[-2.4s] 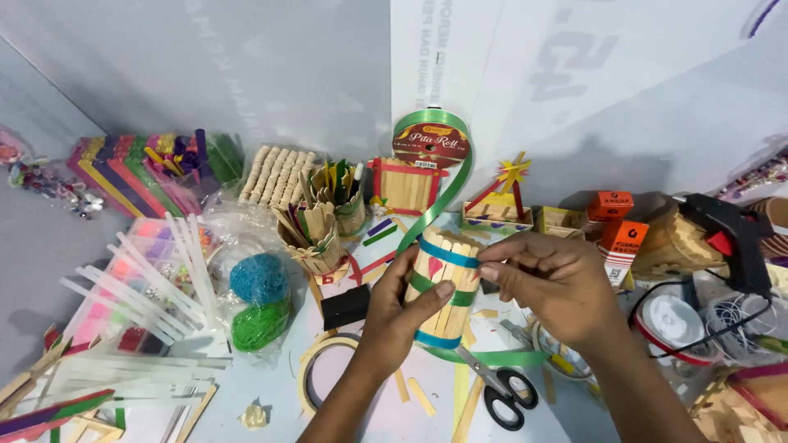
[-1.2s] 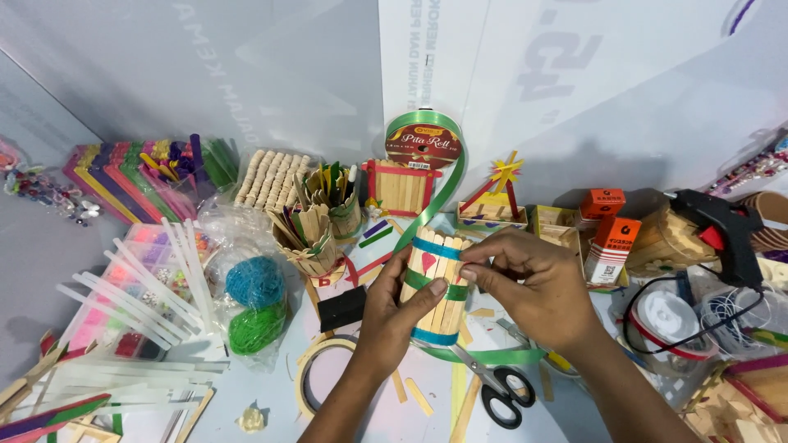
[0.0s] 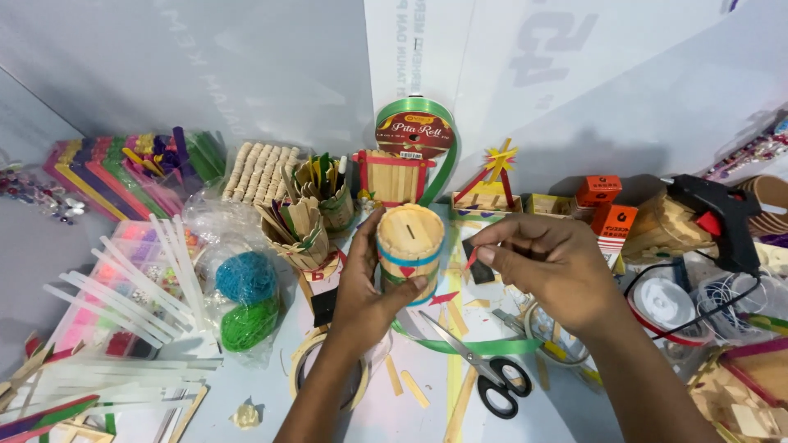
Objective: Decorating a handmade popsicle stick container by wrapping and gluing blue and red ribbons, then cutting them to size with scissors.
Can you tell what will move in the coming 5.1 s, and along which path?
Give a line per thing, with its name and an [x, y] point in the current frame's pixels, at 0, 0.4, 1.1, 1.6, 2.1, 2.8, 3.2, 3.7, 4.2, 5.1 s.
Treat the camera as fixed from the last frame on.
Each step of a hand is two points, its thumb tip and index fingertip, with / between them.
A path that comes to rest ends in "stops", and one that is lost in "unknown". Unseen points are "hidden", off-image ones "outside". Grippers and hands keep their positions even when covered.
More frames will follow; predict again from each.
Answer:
black-handled scissors: [475, 361] [475, 361] [475, 361] [475, 361] [475, 361] [475, 361] [475, 361] [475, 359] [478, 360] [488, 345]
tiny red cutout piece: [472, 257] [470, 256] [474, 249] [453, 270] [448, 273] [446, 282] [439, 278] [415, 267] [412, 266] [449, 291]
left hand: [426, 279]/[385, 211] [423, 274]/[377, 206] [431, 273]/[380, 204] [449, 290]/[440, 258] [444, 286]/[431, 250] [447, 289]/[437, 265] [437, 281]/[426, 255] [407, 264]/[394, 240] [405, 263]/[389, 237] [443, 286]/[427, 256]
right hand: [480, 251]/[475, 247] [479, 251]/[473, 245] [481, 244]/[477, 237] [460, 270]/[454, 257] [465, 270]/[446, 261] [452, 282]/[447, 276] [457, 272]/[448, 267] [512, 402]/[486, 353] [504, 401]/[491, 364] [492, 388]/[486, 345]

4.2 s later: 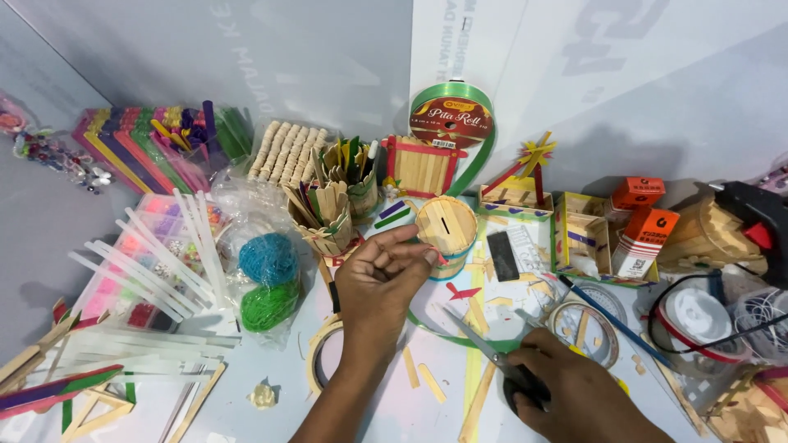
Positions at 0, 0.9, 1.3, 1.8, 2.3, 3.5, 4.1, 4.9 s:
black-handled scissors: [496, 358] [514, 345] stops
tiny red cutout piece: [441, 258] [477, 286] [479, 289] [480, 290] [477, 289] [484, 290] [485, 292] [491, 296]
left hand: [434, 255]/[417, 227] [473, 281]/[455, 249] [477, 284]/[458, 250] [477, 285]/[457, 251] [473, 282]/[455, 247] [478, 285]/[458, 254] [479, 287]/[460, 254] [486, 292]/[465, 259]
right hand: [520, 401]/[508, 363] [514, 388]/[509, 344] [512, 382]/[506, 340] [511, 381]/[507, 338] [518, 385]/[513, 340] [514, 385]/[508, 341] stops

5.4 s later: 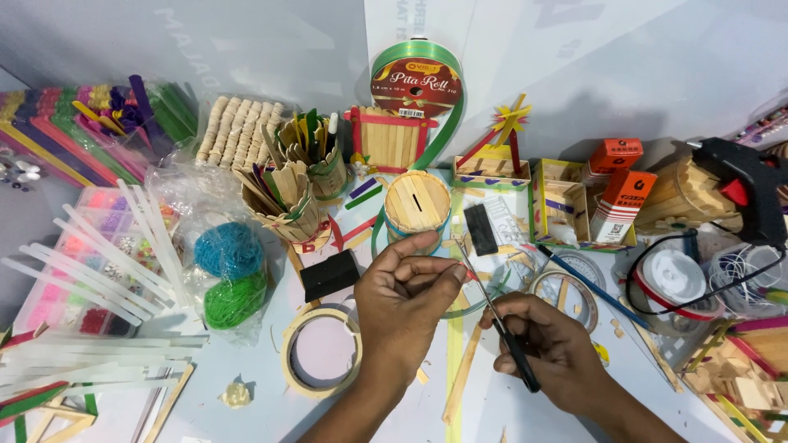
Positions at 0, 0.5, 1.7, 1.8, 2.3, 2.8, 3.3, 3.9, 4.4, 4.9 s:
popsicle stick container with blue and green ribbons: [417, 207] [417, 207] [417, 207] [417, 207] [417, 207] [439, 198] [444, 196] [429, 237] [434, 253] [435, 258]
black-handled scissors: [496, 320] [504, 310] [487, 359] stops
tiny red cutout piece: [469, 274] [455, 264] [449, 280] [450, 280] [465, 240] hidden hidden hidden [464, 232] [458, 238]
left hand: [462, 271]/[438, 237] [447, 263]/[425, 227] [447, 280]/[438, 265] [449, 280]/[437, 265] [419, 259]/[371, 177] [443, 252]/[390, 172] [431, 232]/[409, 182] [446, 256]/[387, 190] [466, 270]/[434, 210] [463, 278]/[441, 222]
right hand: [494, 357]/[491, 317] [498, 356]/[505, 302] [459, 294]/[452, 276] [453, 290]/[448, 275] [476, 251]/[469, 236] [466, 221]/[463, 211] [470, 209]/[466, 204] [494, 216]/[487, 215] [472, 239]/[468, 228] [466, 237]/[459, 226]

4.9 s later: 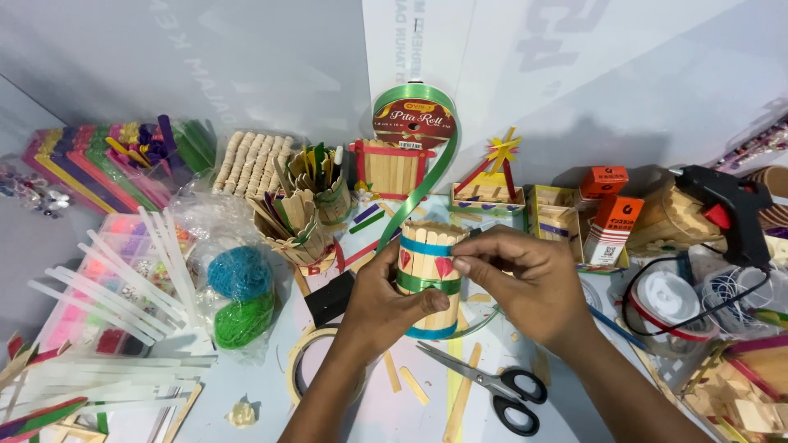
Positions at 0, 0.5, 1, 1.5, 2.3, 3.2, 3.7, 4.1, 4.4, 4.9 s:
popsicle stick container with blue and green ribbons: [430, 279] [432, 288] [428, 287] [429, 287] [429, 288] [432, 296] [434, 303] [432, 306] [429, 300] [409, 247]
tiny red cutout piece: [451, 261] [464, 261] [454, 268] [446, 270] [443, 271] [451, 283] [457, 292] [456, 295] [460, 286] [469, 270]
left hand: [457, 299]/[437, 246] [439, 274]/[450, 255] [446, 287]/[445, 252] [446, 285]/[439, 249] [445, 282]/[441, 255] [444, 289]/[453, 253] [447, 297]/[457, 264] [448, 299]/[458, 267] [446, 291]/[453, 256] [428, 275]/[379, 204]
right hand: [458, 260]/[451, 250] [474, 258]/[465, 253] [460, 267]/[453, 260] [452, 271]/[444, 260] [456, 270]/[444, 258] [474, 271]/[450, 272] [475, 279]/[460, 282] [476, 278]/[460, 288] [473, 286]/[465, 286] [483, 269]/[471, 266]

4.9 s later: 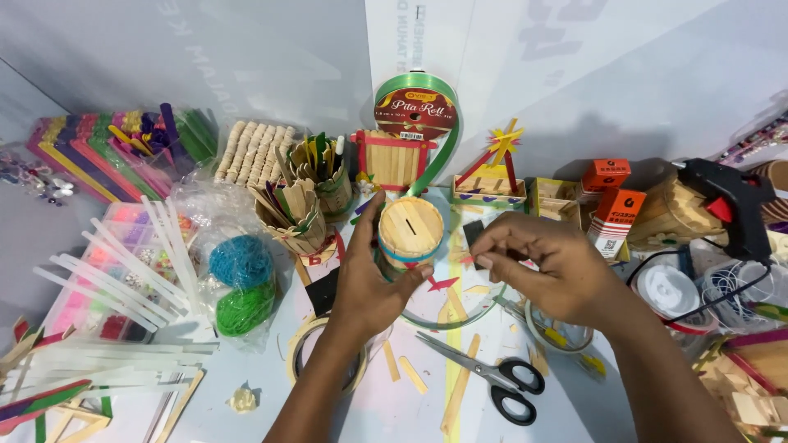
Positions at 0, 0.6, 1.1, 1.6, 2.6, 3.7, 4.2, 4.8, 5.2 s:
black-handled scissors: [480, 368] [480, 368] [480, 368] [486, 369] [481, 339] stops
tiny red cutout piece: [469, 260] [464, 276] [444, 265] [428, 262] [439, 267] [452, 275] stops
left hand: [428, 265]/[380, 194] [460, 283]/[457, 262] [444, 270]/[440, 260] [422, 258]/[418, 251] [435, 268]/[424, 245] [450, 279]/[438, 252] stops
right hand: [483, 259]/[471, 256] [473, 270]/[467, 266] [485, 287]/[480, 279] [519, 410]/[502, 361] [478, 382]/[474, 337] [472, 365]/[467, 327] stops

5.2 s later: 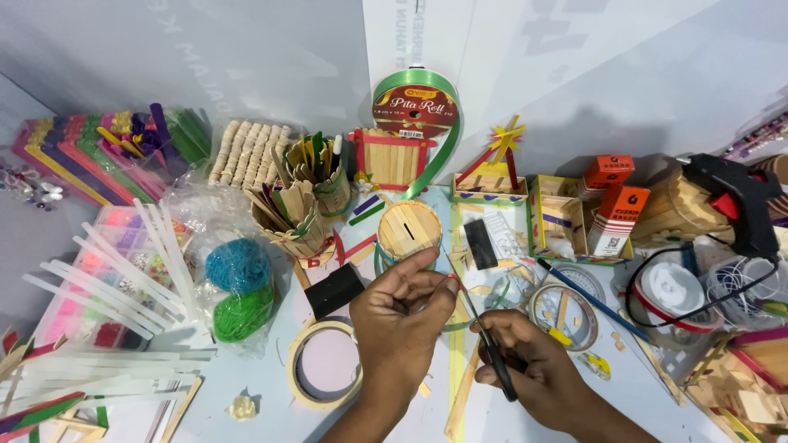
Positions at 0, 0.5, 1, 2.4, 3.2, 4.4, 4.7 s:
black-handled scissors: [486, 335] [487, 335] [485, 332] [466, 357] [468, 363] stops
tiny red cutout piece: [457, 279] [458, 280] [456, 280] [404, 252] [412, 253] [445, 271] [448, 270]
small red stick offcut: [444, 286] [444, 286] [444, 286] [444, 286] [439, 278] [460, 270] [458, 271]
left hand: [453, 282]/[438, 252] [455, 282]/[440, 251] [454, 284]/[437, 251] [400, 259]/[398, 242] [408, 262]/[409, 246] [442, 277]/[447, 261] [444, 278]/[449, 261]
right hand: [476, 369]/[473, 331] [479, 369]/[474, 330] [477, 370]/[475, 329] [506, 388]/[475, 363] [432, 285]/[434, 273] [456, 285]/[453, 267] [456, 284]/[450, 267]

